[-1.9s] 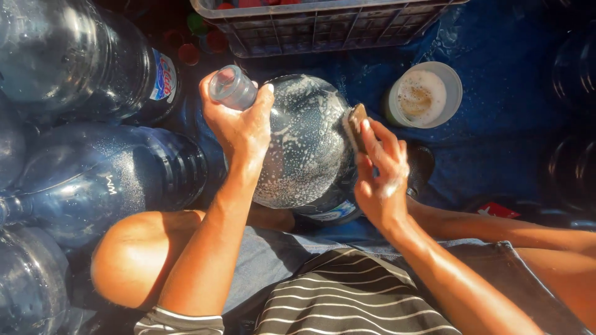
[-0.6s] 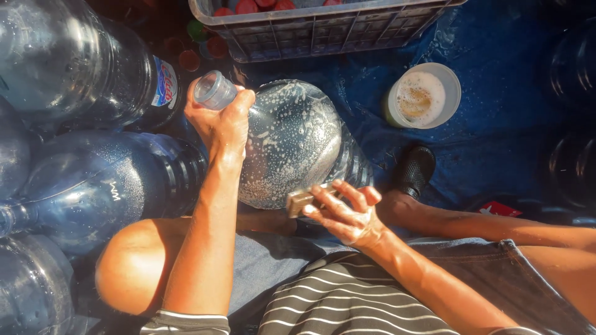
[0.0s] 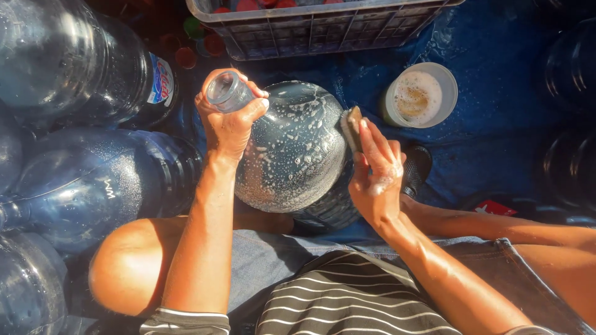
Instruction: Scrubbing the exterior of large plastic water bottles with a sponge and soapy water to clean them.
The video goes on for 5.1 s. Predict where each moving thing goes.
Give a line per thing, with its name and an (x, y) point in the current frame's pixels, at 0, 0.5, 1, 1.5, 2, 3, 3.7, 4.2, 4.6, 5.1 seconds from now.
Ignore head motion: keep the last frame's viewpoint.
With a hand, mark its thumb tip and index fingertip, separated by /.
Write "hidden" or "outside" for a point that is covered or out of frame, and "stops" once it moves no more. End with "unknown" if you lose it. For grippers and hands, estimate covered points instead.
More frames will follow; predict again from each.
small brown scrub brush: (353, 129) (298, 182) (351, 144) (336, 165) (354, 135) (331, 97) (345, 131) (296, 188) (283, 196) (325, 183)
left hand: (266, 102)/(247, 87) (273, 105)/(254, 91) (268, 103)/(250, 88) (264, 101)/(245, 85) (266, 103)/(245, 88) (290, 134)/(285, 87) (248, 95)/(214, 73) (236, 89)/(206, 73) (238, 87)/(208, 69) (259, 103)/(240, 80)
right hand: (358, 160)/(346, 136) (347, 181)/(297, 159) (353, 176)/(337, 158) (346, 180)/(340, 165) (358, 160)/(353, 138) (330, 125)/(311, 95) (346, 165)/(337, 135) (319, 193)/(304, 185) (311, 202)/(290, 191) (352, 185)/(334, 168)

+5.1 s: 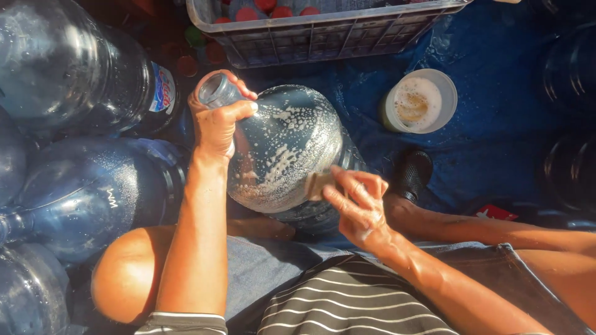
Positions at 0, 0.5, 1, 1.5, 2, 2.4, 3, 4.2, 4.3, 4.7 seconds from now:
large soapy plastic water bottle: (287, 152) (286, 151) (284, 150) (288, 154) (293, 159) (290, 157) (289, 158) (281, 164) (285, 167) (280, 166)
small brown scrub brush: (321, 185) (344, 151) (299, 201) (323, 193) (331, 122) (345, 131) (326, 191) (302, 132) (309, 117) (292, 120)
left hand: (255, 107)/(236, 85) (254, 107)/(236, 84) (244, 105)/(235, 84) (250, 108)/(241, 85) (270, 113)/(254, 93) (265, 112)/(248, 91) (266, 124)/(247, 99) (265, 137)/(251, 111) (262, 137)/(251, 109) (257, 137)/(258, 107)
right hand: (348, 187)/(330, 169) (348, 180)/(332, 165) (317, 194)/(304, 197) (327, 190)/(316, 187) (351, 156)/(318, 131) (351, 160)/(346, 131) (348, 190)/(331, 176) (339, 158)/(295, 134) (339, 151)/(295, 123) (334, 150)/(292, 123)

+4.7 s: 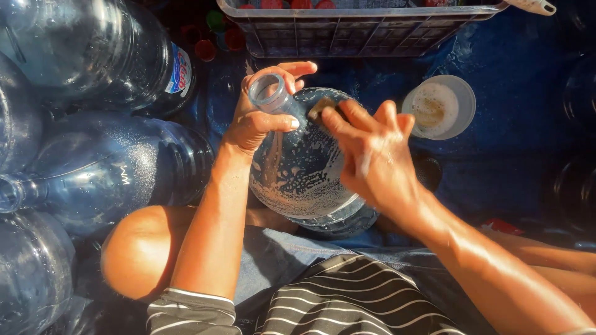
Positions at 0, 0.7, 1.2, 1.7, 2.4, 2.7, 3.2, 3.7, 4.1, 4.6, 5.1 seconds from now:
small brown scrub brush: (324, 113) (373, 118) (354, 151) (363, 165) (336, 183) (336, 177) (359, 137) (370, 155) (347, 186) (304, 204) (333, 205)
left hand: (287, 126)/(293, 95) (299, 99)/(269, 58) (286, 95)/(254, 74) (281, 97)/(262, 76) (292, 107)/(277, 83) (293, 108)/(279, 83) (292, 109)/(280, 83) (294, 109)/(280, 83) (294, 107)/(280, 81) (298, 108)/(286, 85) (292, 109)/(284, 80)
right hand: (363, 148)/(325, 116) (381, 156)/(363, 119) (363, 180)/(361, 157) (364, 179)/(356, 164) (369, 186)/(347, 167) (375, 190)/(352, 170) (381, 168)/(351, 141) (371, 186)/(366, 164) (367, 196)/(355, 184) (351, 207)/(309, 195) (335, 210)/(325, 205)

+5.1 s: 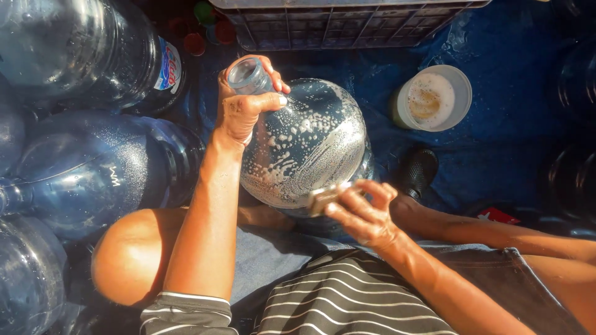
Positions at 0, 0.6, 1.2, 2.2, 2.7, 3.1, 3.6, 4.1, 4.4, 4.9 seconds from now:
small brown scrub brush: (327, 198) (365, 130) (320, 148) (328, 149) (362, 132) (360, 125) (329, 167) (333, 130) (310, 145) (337, 94)
left hand: (282, 102)/(273, 73) (275, 125)/(265, 91) (279, 131)/(270, 99) (274, 130)/(274, 98) (270, 89)/(237, 70) (271, 93)/(249, 75) (283, 105)/(263, 81) (289, 112)/(269, 85) (285, 113)/(274, 80) (288, 108)/(279, 81)
right hand: (329, 203)/(318, 199) (366, 168)/(363, 136) (367, 162)/(326, 135) (373, 170)/(334, 141) (357, 163)/(356, 140) (364, 160)/(355, 136) (359, 178)/(345, 160) (367, 149)/(332, 128) (358, 151)/(316, 134) (361, 128)/(328, 105)

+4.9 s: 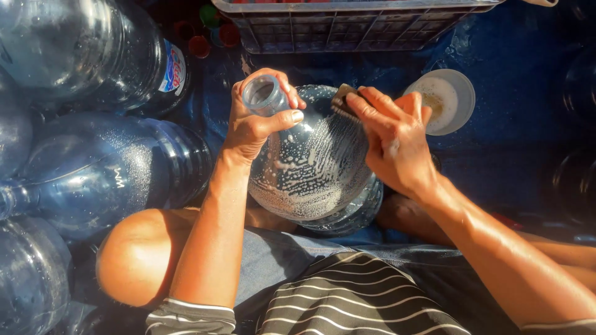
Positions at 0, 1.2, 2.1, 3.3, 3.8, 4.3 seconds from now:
small brown scrub brush: (346, 103) (325, 199) (316, 214) (315, 168) (367, 125) (358, 167)
left hand: (297, 117)/(288, 90) (280, 102)/(259, 86) (275, 100)/(259, 88) (297, 121)/(284, 99) (297, 124)/(285, 102) (294, 122)/(278, 105)
right hand: (369, 137)/(337, 114) (347, 204)/(336, 195) (337, 217)/(314, 218) (359, 170)/(318, 150) (378, 163)/(356, 135) (365, 194)/(361, 177)

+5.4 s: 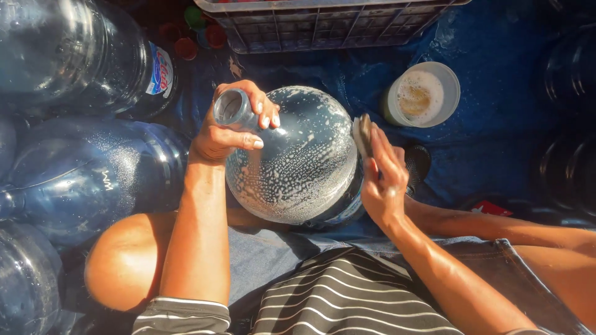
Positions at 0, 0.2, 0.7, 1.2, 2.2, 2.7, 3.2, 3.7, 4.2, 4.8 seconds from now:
large soapy plastic water bottle: (292, 156) (292, 155) (296, 156) (294, 157) (283, 143) (293, 141) (291, 142) (295, 130) (305, 118) (307, 104)
small brown scrub brush: (363, 137) (330, 183) (321, 137) (359, 140) (341, 97) (313, 95) (347, 107) (363, 135) (432, 90) (361, 108)
left hand: (264, 145)/(256, 115) (260, 145)/(252, 115) (262, 146)/(255, 116) (277, 139)/(264, 109) (284, 110)/(267, 89) (268, 101)/(249, 82) (254, 94)/(234, 81) (242, 88)/(221, 78) (244, 94)/(213, 82) (242, 88)/(213, 83)
right hand: (364, 172)/(357, 147) (359, 183)/(342, 171) (362, 159)/(321, 136) (360, 175)/(354, 144) (360, 123)/(334, 82) (340, 119)/(310, 95) (349, 143)/(348, 110) (355, 157)/(366, 125) (422, 105)/(429, 86) (377, 126)/(384, 97)

